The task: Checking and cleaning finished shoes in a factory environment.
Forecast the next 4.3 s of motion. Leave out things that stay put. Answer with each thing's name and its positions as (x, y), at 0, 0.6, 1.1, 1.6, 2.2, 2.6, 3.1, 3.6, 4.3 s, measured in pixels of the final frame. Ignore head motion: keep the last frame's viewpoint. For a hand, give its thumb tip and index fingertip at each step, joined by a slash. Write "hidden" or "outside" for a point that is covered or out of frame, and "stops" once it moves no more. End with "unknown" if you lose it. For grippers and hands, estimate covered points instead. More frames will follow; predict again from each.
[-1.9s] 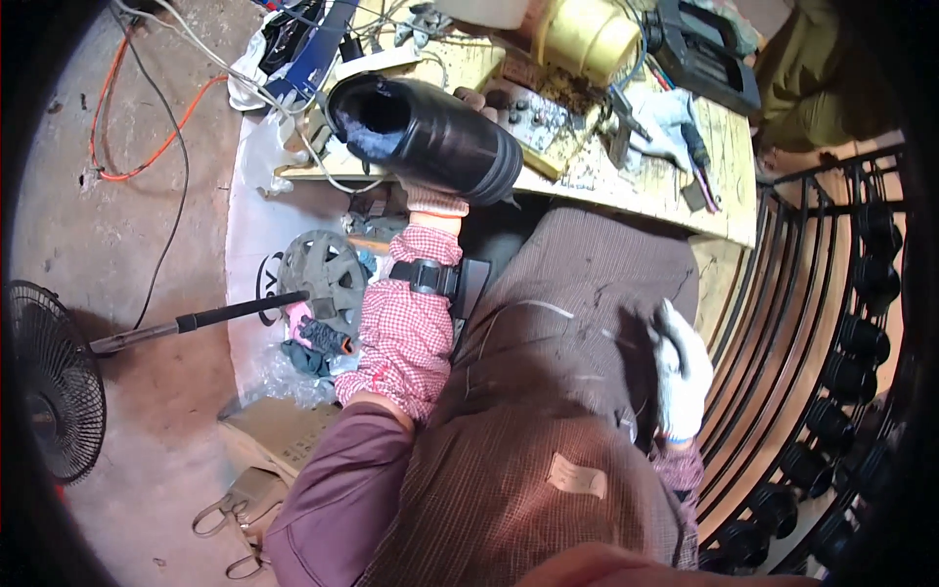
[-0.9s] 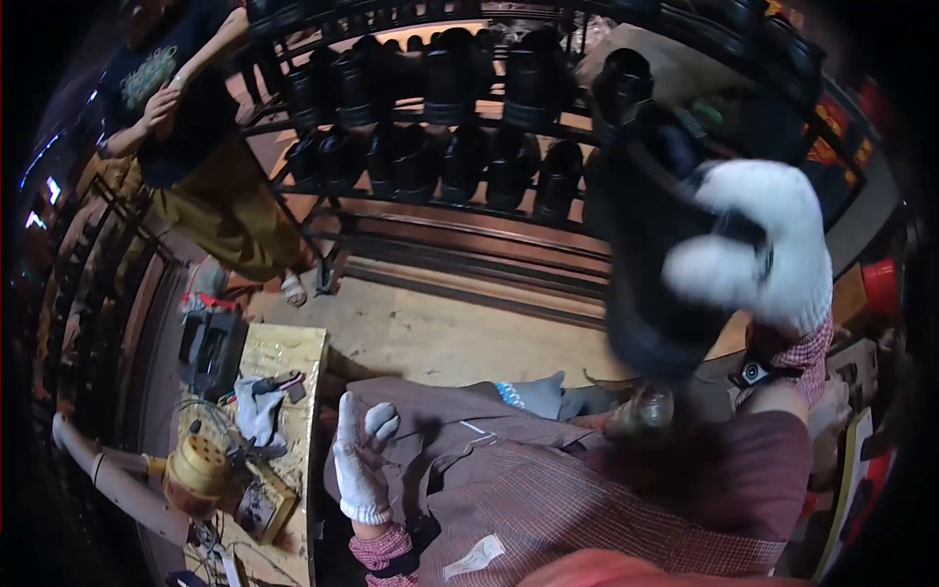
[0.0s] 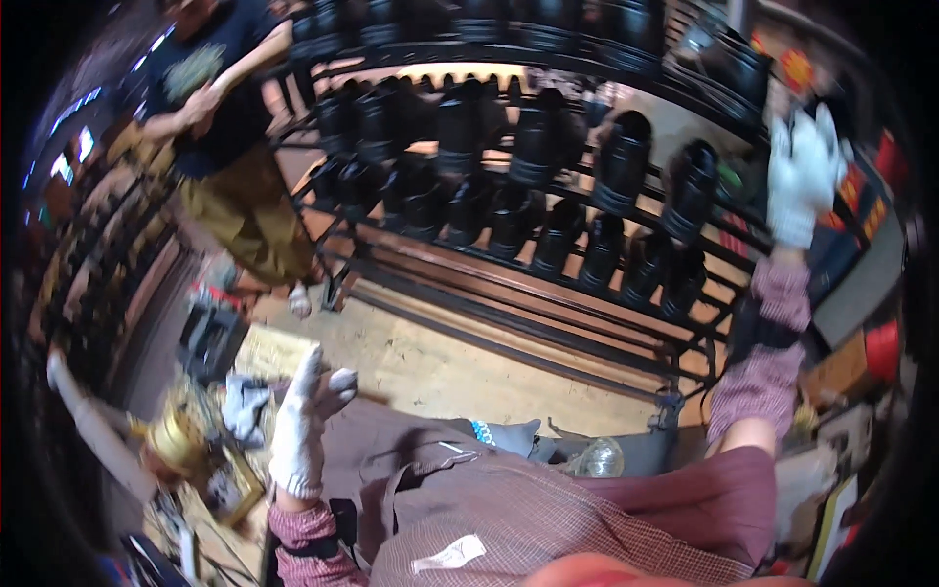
black leather shoe: hidden (255, 520) (201, 522) (198, 521) (211, 531) (222, 516) (223, 509) (202, 502) (228, 535)
left hand: (301, 390)/(314, 351) (253, 551)/(259, 492) (197, 555)/(201, 516) (203, 523)/(207, 484) (213, 568)/(208, 519) (200, 542)/(209, 519) (193, 557)/(210, 539) (162, 537)/(186, 522) (213, 541)/(218, 571)
right hand: (776, 117)/(796, 114) (345, 524)/(305, 515) (274, 523)/(245, 516) (248, 535)/(226, 531) (249, 521)/(225, 514) (272, 483)/(255, 475) (271, 473)/(272, 475) (232, 475)/(219, 476) (326, 517)/(318, 524)

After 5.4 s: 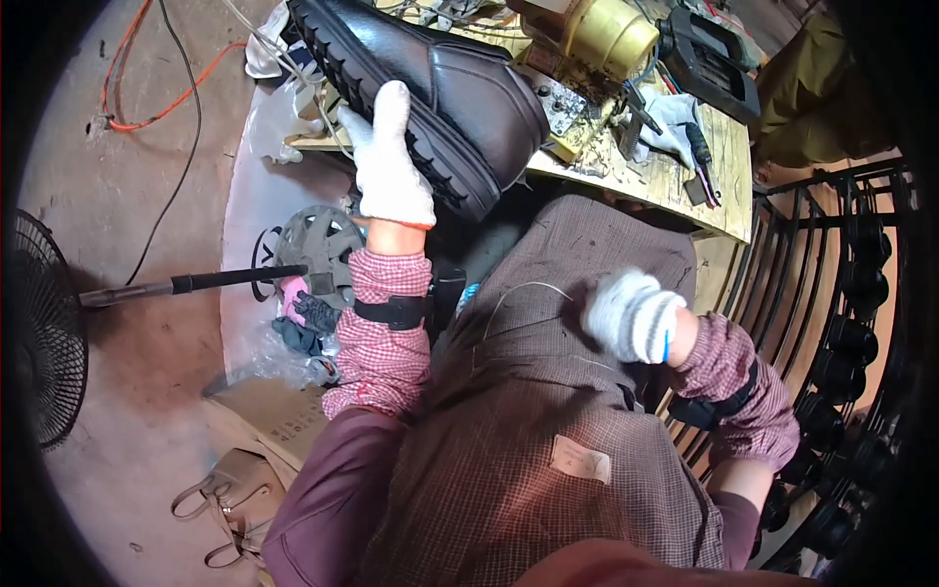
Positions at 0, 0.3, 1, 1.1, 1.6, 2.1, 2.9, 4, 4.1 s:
black leather shoe: (433, 103) (447, 129) (477, 188) (475, 181) (463, 158) (493, 191) hidden hidden hidden
left hand: (393, 93)/(368, 86) (381, 112)/(422, 95) (452, 185)/(502, 167) (458, 174)/(503, 157) (439, 149)/(475, 137) (484, 186)/(510, 174) (821, 367)/(835, 339) (800, 295)/(810, 284) (786, 290)/(798, 277)
right hand: (595, 313)/(591, 297) (531, 317)/(501, 277) (656, 287)/(653, 266) (660, 290)/(663, 260) (661, 295)/(668, 260) (613, 300)/(626, 257) unknown

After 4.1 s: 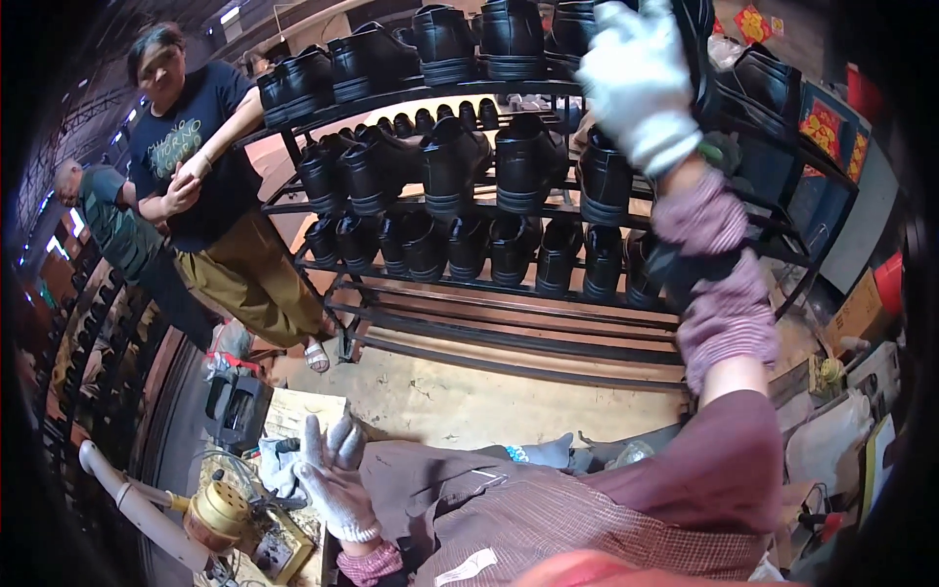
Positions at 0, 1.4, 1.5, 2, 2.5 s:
black leather shoe: (678, 59) (267, 575) (265, 580) (272, 569) (265, 563)
left hand: (292, 466)/(309, 418) outside outside outside outside/(258, 586)
right hand: (588, 69)/(603, 61) (320, 550)/(298, 543) (315, 550)/(294, 544) (289, 545)/(294, 552) (270, 538)/(275, 546)

